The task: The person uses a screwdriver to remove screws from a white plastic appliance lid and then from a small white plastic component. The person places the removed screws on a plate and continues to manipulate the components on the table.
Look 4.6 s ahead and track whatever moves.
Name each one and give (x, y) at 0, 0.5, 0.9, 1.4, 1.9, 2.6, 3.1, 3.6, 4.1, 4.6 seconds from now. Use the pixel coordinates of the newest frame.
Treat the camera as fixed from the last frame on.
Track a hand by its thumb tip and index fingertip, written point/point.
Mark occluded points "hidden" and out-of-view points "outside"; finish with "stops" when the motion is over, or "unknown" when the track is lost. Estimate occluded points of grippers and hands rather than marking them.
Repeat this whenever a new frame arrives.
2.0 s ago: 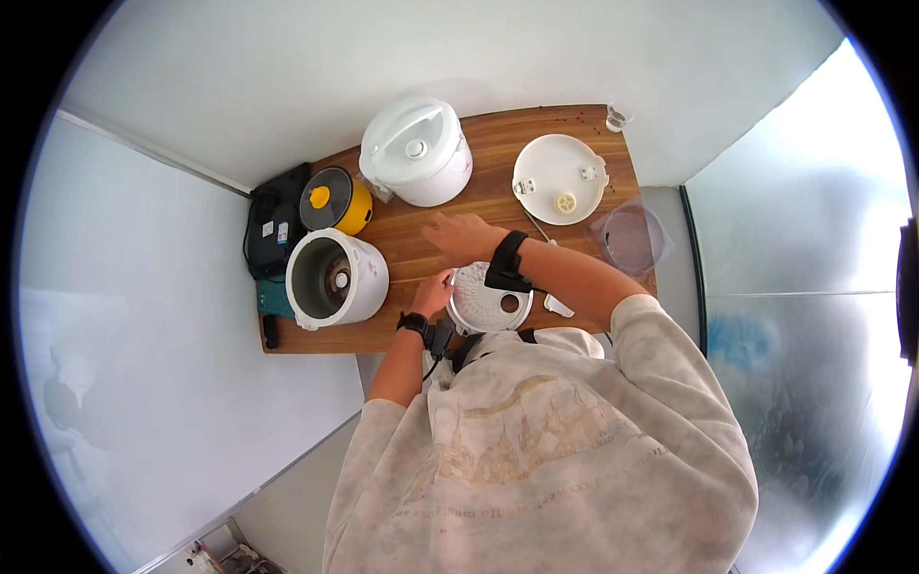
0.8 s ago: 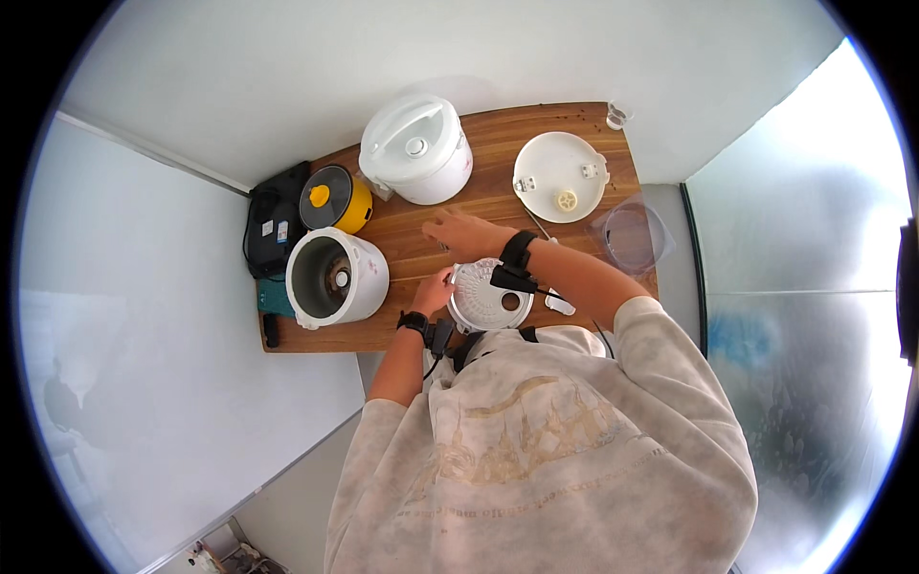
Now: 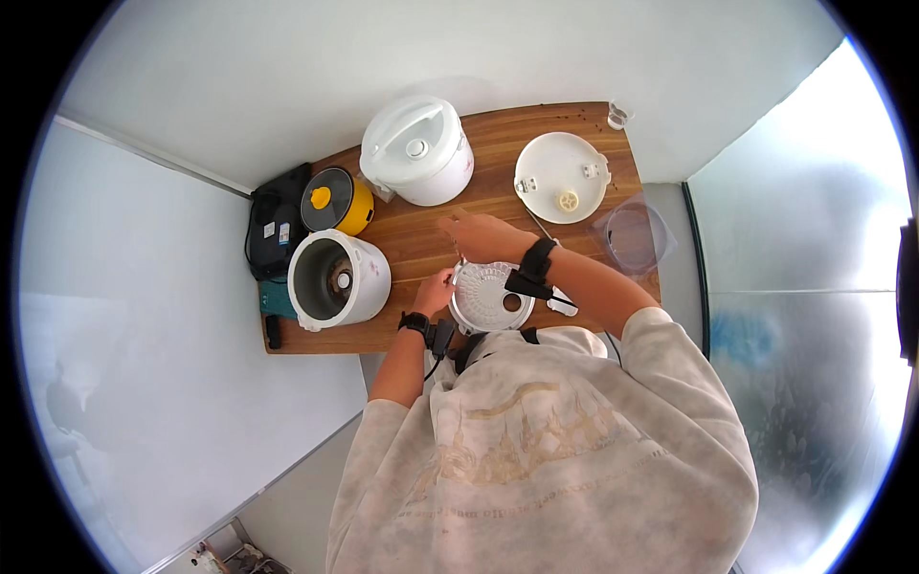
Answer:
red-handled screwdriver: (461, 258) (507, 231) (514, 232) (515, 235) (509, 237) (517, 239) (514, 242) (514, 243) (522, 242) (527, 235)
left hand: (453, 284)/(454, 272) (458, 264)/(460, 259) (461, 266)/(456, 266) (457, 268)/(447, 267) (452, 265)/(451, 265) (459, 266)/(450, 266) (452, 268)/(454, 264) (459, 268)/(453, 269) (467, 278)/(462, 279) (467, 293)/(462, 291)
right hand: (458, 247)/(447, 231) (510, 233)/(506, 215) (519, 233)/(517, 216) (522, 235)/(519, 218) (511, 240)/(511, 222) (518, 240)/(516, 223) (515, 243)/(514, 225) (517, 243)/(515, 225) (529, 237)/(532, 221) (535, 243)/(547, 233)

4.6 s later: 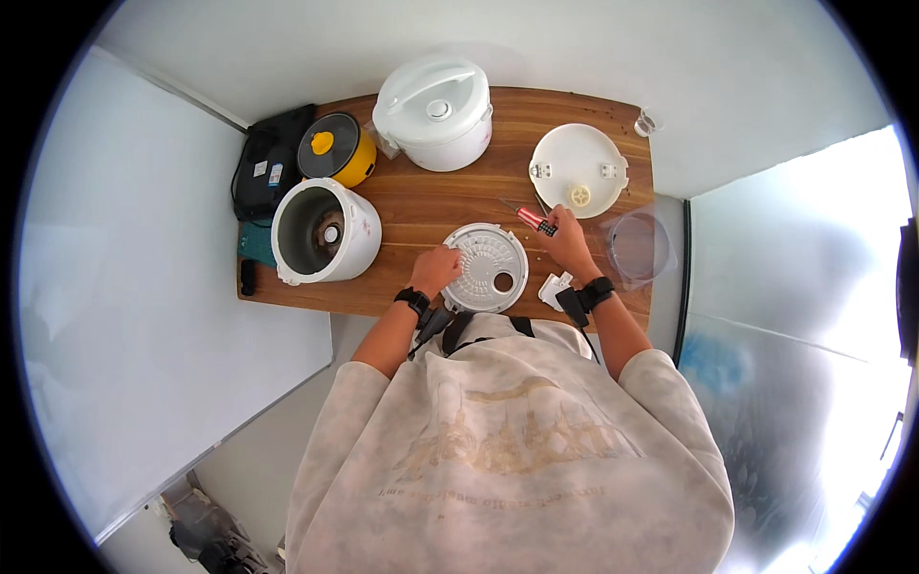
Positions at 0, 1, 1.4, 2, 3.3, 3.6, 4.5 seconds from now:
round dimpled inner lid with hole: (484, 267) (484, 267) (485, 267) (484, 266) (476, 255) (484, 267) (462, 256)
left hand: (458, 267)/(453, 265) (446, 272)/(436, 275) (448, 273)/(437, 275) (447, 270)/(437, 272) (433, 265)/(432, 263) (442, 273)/(445, 274) (425, 264)/(424, 262)
right hand: (540, 231)/(553, 223) (538, 236)/(540, 224) (521, 261)/(531, 247) (526, 260)/(528, 242) (515, 245)/(516, 227) (526, 258)/(525, 237) (501, 261)/(506, 237)

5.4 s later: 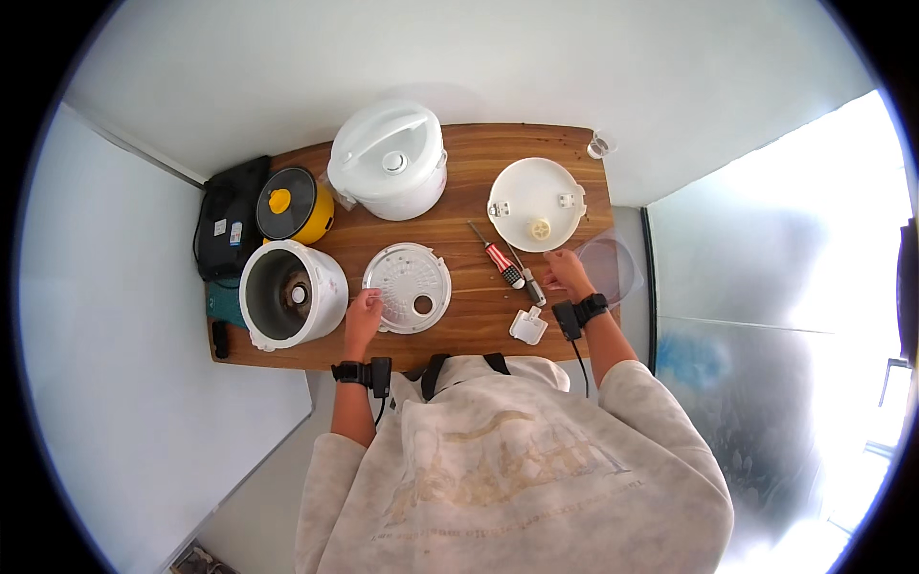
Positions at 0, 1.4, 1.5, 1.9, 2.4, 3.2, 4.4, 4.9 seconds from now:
red-handled screwdriver: (498, 258) (498, 258) (498, 258) (498, 258) (498, 258) (534, 263) (488, 293) (487, 297)
white plastic lid with cream vent: (536, 204) (476, 281) (471, 295) (467, 313) stops
left hand: (379, 300)/(378, 292) (416, 274)/(417, 270) (423, 266)/(421, 259) (443, 281)/(440, 265) (442, 285)/(436, 269) (446, 299)/(435, 268) stops
right hand: (545, 253)/(546, 260) (529, 278)/(523, 277) (521, 282)/(516, 280) (520, 290)/(517, 285) (516, 281)/(526, 269) (545, 262)/(557, 259) (501, 294)/(512, 280) (510, 307)/(499, 288)

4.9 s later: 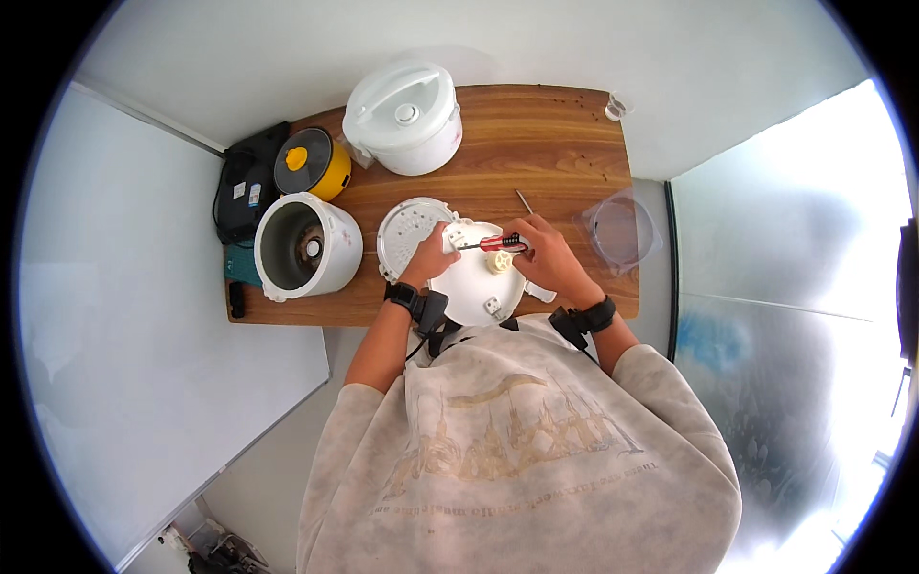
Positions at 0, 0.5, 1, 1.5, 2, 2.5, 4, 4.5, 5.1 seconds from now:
right hand: (520, 255)/(508, 235) (526, 250)/(501, 246) (495, 235)/(508, 219) (494, 244)/(511, 229) (489, 252)/(500, 236) (493, 237)/(505, 225) (490, 244)/(501, 222) (494, 240)/(499, 220) (483, 244)/(488, 224)

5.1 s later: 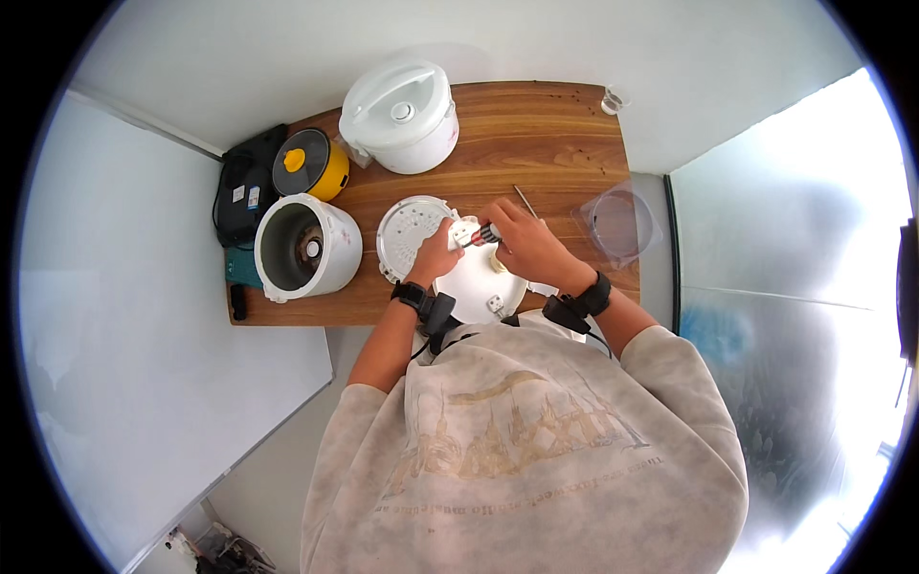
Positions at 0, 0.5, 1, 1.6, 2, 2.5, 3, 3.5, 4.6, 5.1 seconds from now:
right hand: (481, 239)/(486, 219) (492, 231)/(499, 215) (490, 234)/(498, 215) (502, 238)/(509, 215) (504, 235)/(515, 216) (482, 233)/(498, 206) (493, 234)/(498, 205) (495, 230)/(500, 203) (492, 229)/(496, 202) (502, 230)/(509, 209)

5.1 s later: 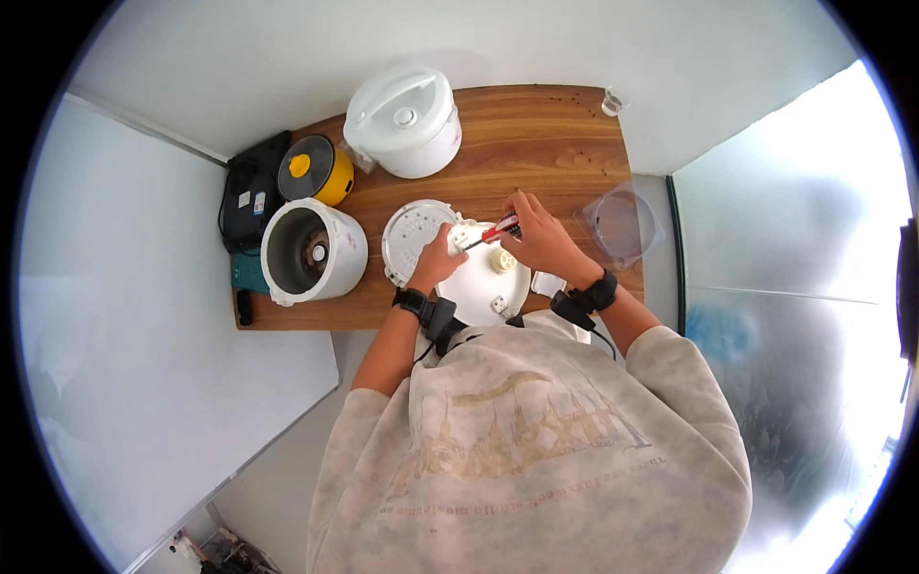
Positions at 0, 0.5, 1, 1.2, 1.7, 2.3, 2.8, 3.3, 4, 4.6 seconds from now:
right hand: (505, 232)/(511, 210) (487, 228)/(500, 210) (490, 234)/(500, 211) (483, 235)/(496, 216) (506, 251)/(502, 226) (507, 245)/(510, 221) (500, 240)/(508, 217) (499, 225)/(513, 206) (510, 231)/(515, 211) (509, 227)/(521, 212)

